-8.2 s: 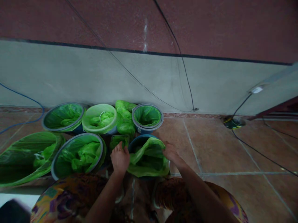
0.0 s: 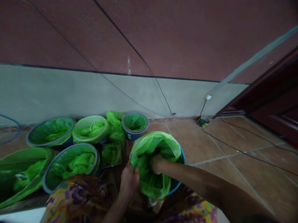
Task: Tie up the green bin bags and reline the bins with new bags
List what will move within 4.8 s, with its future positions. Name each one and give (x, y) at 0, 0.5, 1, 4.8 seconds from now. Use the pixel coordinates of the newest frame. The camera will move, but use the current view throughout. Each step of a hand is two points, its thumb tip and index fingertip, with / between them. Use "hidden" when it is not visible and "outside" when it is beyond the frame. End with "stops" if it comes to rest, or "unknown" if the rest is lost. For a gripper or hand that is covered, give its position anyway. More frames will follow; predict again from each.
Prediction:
green bin bag: (154, 162) (143, 155) (137, 151) (137, 150)
small blue bin: (169, 172) (151, 165) (139, 161) hidden

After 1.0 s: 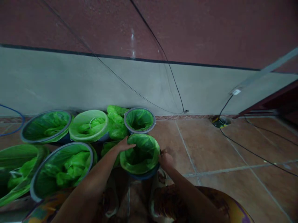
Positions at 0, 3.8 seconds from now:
right hand: (160, 155)/(161, 154) (158, 148)/(157, 150)

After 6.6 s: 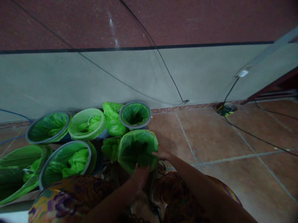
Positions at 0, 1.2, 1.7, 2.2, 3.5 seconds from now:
right hand: (153, 155)/(153, 152) (158, 141)/(161, 145) (158, 147)/(159, 146) (161, 135)/(163, 135) (155, 145)/(159, 143)

